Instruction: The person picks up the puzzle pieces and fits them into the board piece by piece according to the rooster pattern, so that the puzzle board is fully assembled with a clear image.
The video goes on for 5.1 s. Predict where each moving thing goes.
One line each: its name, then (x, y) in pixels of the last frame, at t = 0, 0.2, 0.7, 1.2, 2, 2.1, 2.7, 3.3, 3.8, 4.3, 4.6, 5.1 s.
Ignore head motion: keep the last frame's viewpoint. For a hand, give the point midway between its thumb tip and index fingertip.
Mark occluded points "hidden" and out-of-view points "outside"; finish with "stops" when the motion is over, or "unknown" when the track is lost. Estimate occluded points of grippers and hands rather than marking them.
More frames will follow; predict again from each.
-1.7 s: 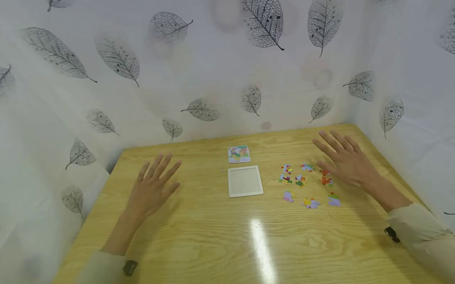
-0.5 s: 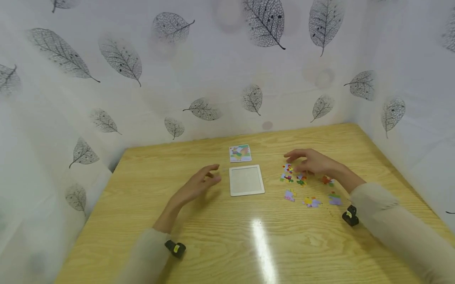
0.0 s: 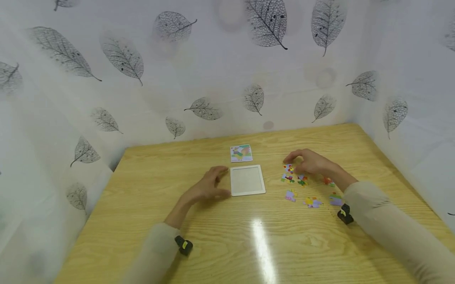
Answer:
purple, red and yellow corner puzzle piece: (289, 168) (289, 168) (288, 168) (271, 169) (245, 175) (244, 175) (238, 175) stops
right hand: (290, 167) (289, 167) (288, 168) (273, 170) (247, 176) (246, 176) (239, 175) (239, 173) (254, 165) (278, 158) (293, 159) (307, 164)

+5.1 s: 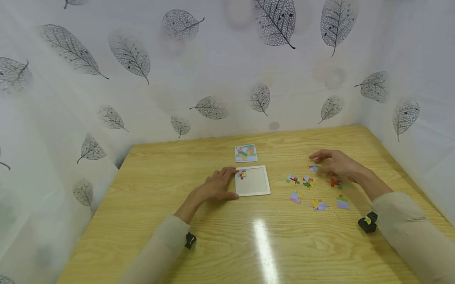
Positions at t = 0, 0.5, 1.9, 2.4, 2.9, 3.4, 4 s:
lavender and teal edge puzzle piece: (314, 168) (314, 168) (274, 166) (260, 171) (251, 173) stops
right hand: (313, 165) (313, 168) (274, 166) (260, 172) (252, 174) stops

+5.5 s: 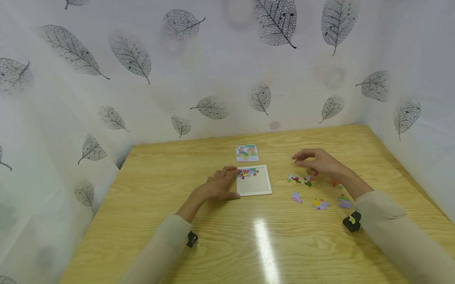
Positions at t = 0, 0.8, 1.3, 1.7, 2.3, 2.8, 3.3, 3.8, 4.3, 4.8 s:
green and red corner puzzle piece: (335, 171) (335, 171) (335, 170) (335, 170) (327, 168) (306, 166) (285, 166) (271, 169) (263, 172) (260, 172)
right hand: (295, 161) (331, 164) (335, 169) (334, 170) (326, 168) (305, 165) (285, 165) (271, 168) (263, 171) (260, 172)

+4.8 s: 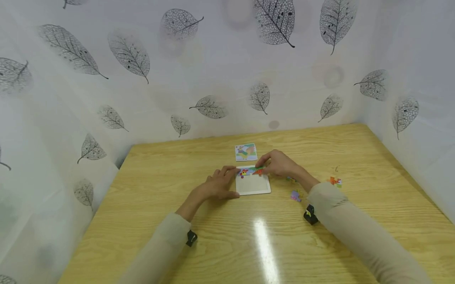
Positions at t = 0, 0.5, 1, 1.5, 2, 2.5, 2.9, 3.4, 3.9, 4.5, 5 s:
dark red, blue and green edge puzzle piece: (291, 179) (291, 179) (291, 179) (291, 179) (291, 179) (291, 179) (291, 179) (292, 177) (290, 176) (284, 179) (268, 173)
right hand: (259, 171) (259, 172) (259, 171) (261, 170) (273, 166) (287, 171) (292, 177) (290, 180) (289, 179) (285, 179) (268, 173)

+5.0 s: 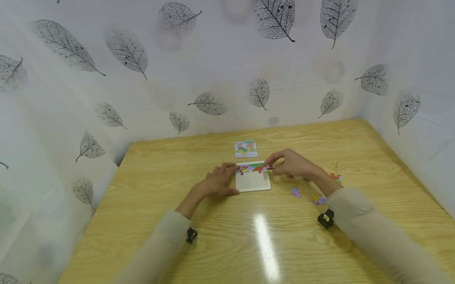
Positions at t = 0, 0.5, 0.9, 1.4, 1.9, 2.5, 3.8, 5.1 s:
dark red, blue and green edge puzzle piece: (268, 170) (253, 173) (246, 175) stops
right hand: (268, 170) (253, 173) (247, 176) (243, 177) (242, 178) (242, 178) (278, 168) (307, 179)

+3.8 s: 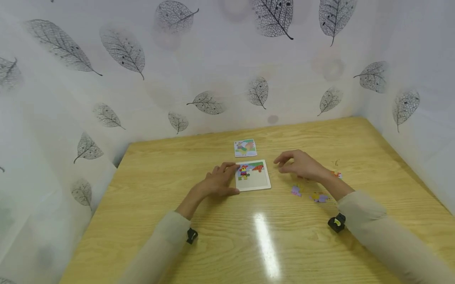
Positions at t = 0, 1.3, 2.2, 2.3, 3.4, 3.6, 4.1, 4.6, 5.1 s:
green, orange and lavender center puzzle piece: hidden (307, 175) (288, 172) (284, 171) (258, 175) (255, 175) (252, 175) stops
right hand: (277, 167) (307, 178) (287, 173) (284, 173) (259, 176) (256, 177) (252, 177) stops

